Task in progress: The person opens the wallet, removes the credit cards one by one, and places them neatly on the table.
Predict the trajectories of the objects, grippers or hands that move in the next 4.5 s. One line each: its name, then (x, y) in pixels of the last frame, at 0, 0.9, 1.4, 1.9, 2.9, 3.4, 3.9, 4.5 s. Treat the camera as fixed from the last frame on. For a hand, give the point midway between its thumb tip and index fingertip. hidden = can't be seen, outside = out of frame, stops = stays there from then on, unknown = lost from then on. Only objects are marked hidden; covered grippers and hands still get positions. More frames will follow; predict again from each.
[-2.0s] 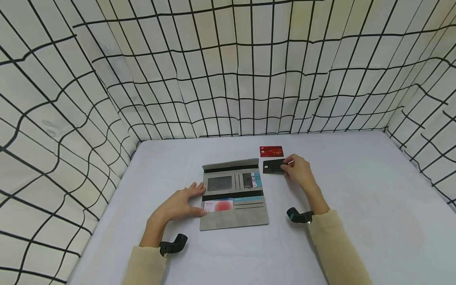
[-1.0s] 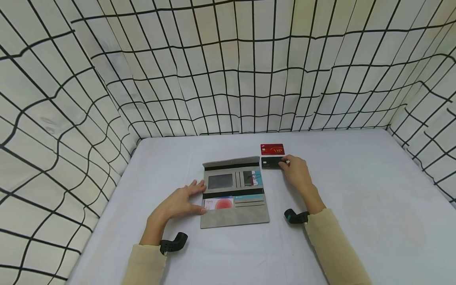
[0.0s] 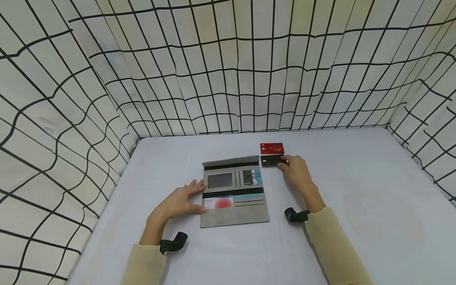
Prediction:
right hand: (271, 161) (272, 160) (270, 159) (264, 161) (260, 168) (259, 168) (254, 168) (246, 176)

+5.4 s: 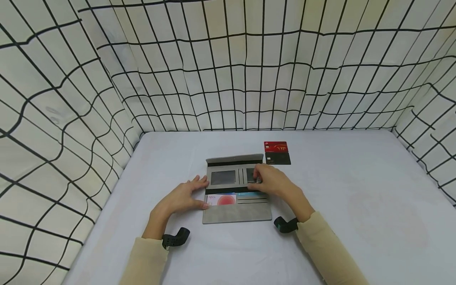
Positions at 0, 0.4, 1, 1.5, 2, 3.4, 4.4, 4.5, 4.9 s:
right hand: (243, 183) (240, 186) (241, 185) (237, 189) (239, 194) (249, 193) stops

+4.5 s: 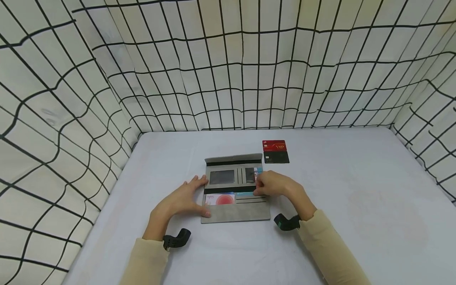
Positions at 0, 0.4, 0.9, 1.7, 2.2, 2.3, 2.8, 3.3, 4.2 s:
light blue VIP card: (251, 195) (250, 194) (250, 191) (250, 188) (249, 185) stops
right hand: (248, 193) (247, 192) (247, 186) (247, 183) (247, 182) stops

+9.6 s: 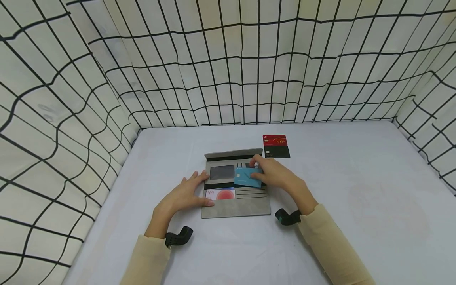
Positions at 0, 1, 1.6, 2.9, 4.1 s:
light blue VIP card: (249, 177) (262, 164) (272, 163) (279, 168) (279, 168)
right hand: (241, 171) (254, 158) (269, 160) (278, 160) (277, 161)

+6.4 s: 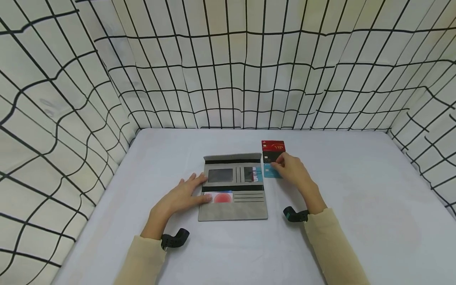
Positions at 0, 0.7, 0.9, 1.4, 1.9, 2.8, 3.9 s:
right hand: (265, 164) (260, 163) (255, 166) (241, 174) (227, 185) (219, 196) (217, 196)

